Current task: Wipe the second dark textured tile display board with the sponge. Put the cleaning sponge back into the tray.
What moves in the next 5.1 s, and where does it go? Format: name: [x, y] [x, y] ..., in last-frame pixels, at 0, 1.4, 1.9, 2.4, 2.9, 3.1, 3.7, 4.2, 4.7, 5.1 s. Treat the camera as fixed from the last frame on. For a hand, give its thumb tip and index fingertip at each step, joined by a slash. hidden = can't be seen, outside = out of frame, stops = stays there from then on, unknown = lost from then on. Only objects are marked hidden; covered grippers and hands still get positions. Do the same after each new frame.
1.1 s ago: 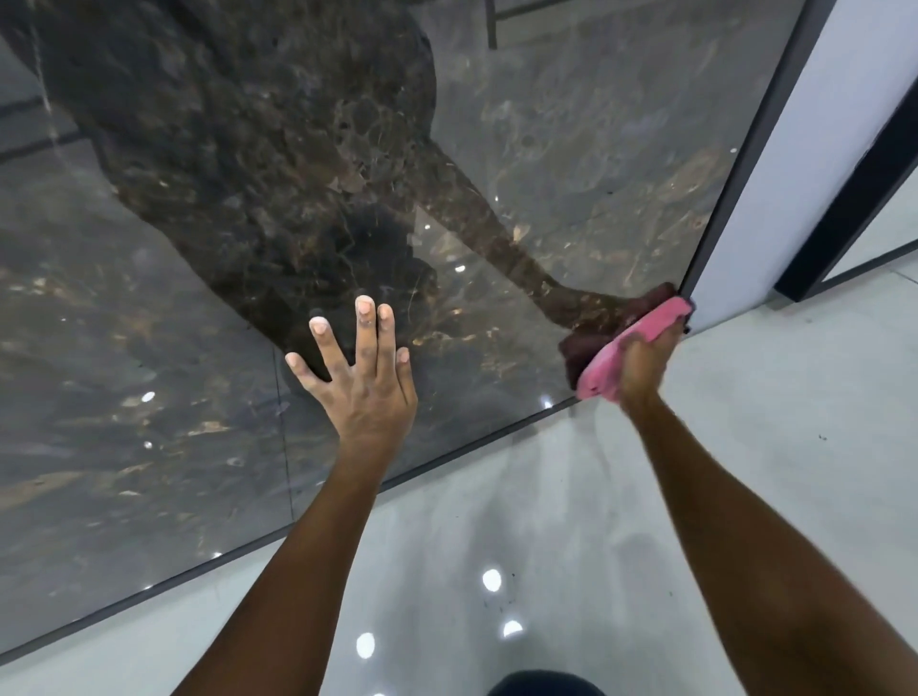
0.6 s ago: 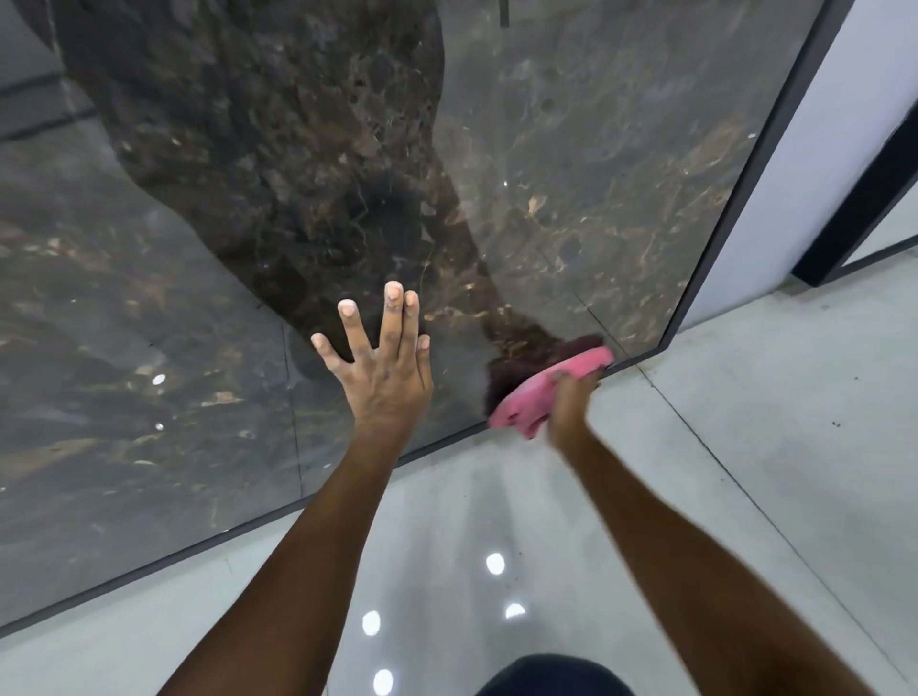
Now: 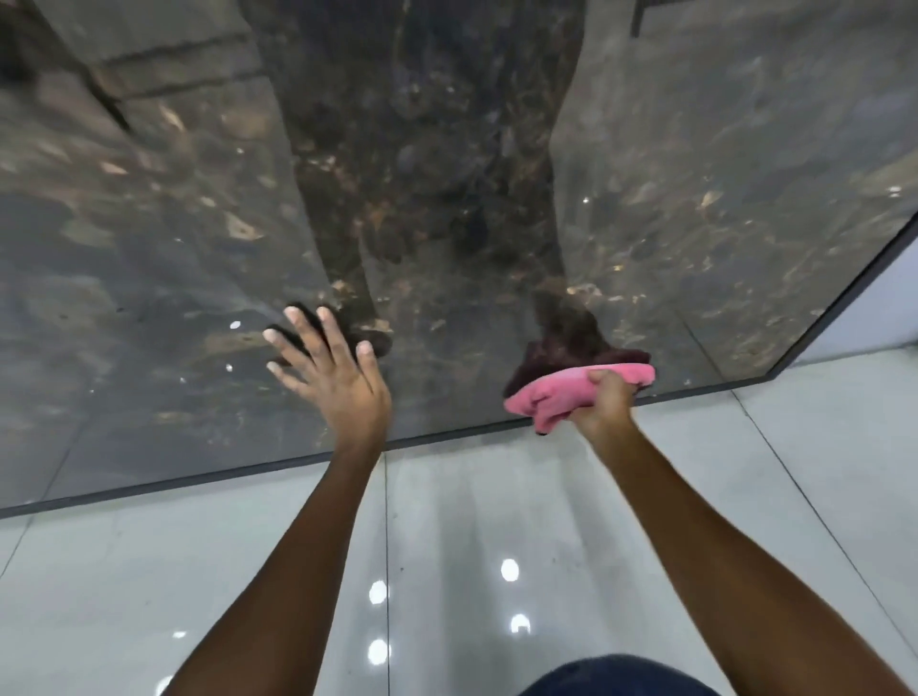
pink cleaning sponge: [577, 390] [475, 336] [436, 343] [434, 399] [631, 368] [565, 396] [472, 377] hidden hidden hidden
left hand: [354, 337]/[312, 307] [268, 328]/[211, 294] [243, 312]/[183, 270] [266, 336]/[210, 297] [311, 349]/[266, 329] [314, 352]/[267, 331] [297, 356]/[296, 355] unknown
right hand: [588, 371]/[585, 374] [453, 357]/[448, 304] [456, 357]/[390, 349] [447, 399]/[381, 412] [634, 359]/[681, 358] [577, 359]/[561, 368] [452, 360]/[487, 367] unknown

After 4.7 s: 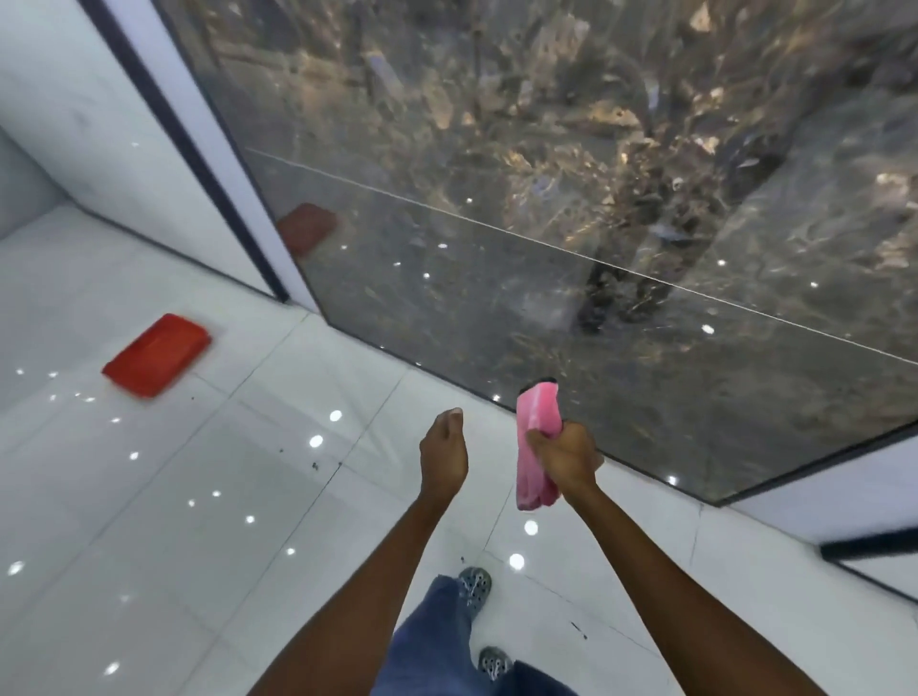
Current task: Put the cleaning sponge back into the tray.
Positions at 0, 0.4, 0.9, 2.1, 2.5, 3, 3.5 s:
pink cleaning sponge: [538, 443] [434, 450] [226, 393] outside outside [61, 292] [63, 301]
left hand: [451, 417]/[462, 418] [344, 459]/[355, 451] [135, 407]/[158, 405] outside outside [17, 301]/[27, 302] [35, 305]/[49, 309]
right hand: [523, 431]/[535, 440] [408, 439]/[424, 446] [210, 382]/[230, 389] outside outside [58, 295]/[65, 294] [73, 295]/[87, 295]

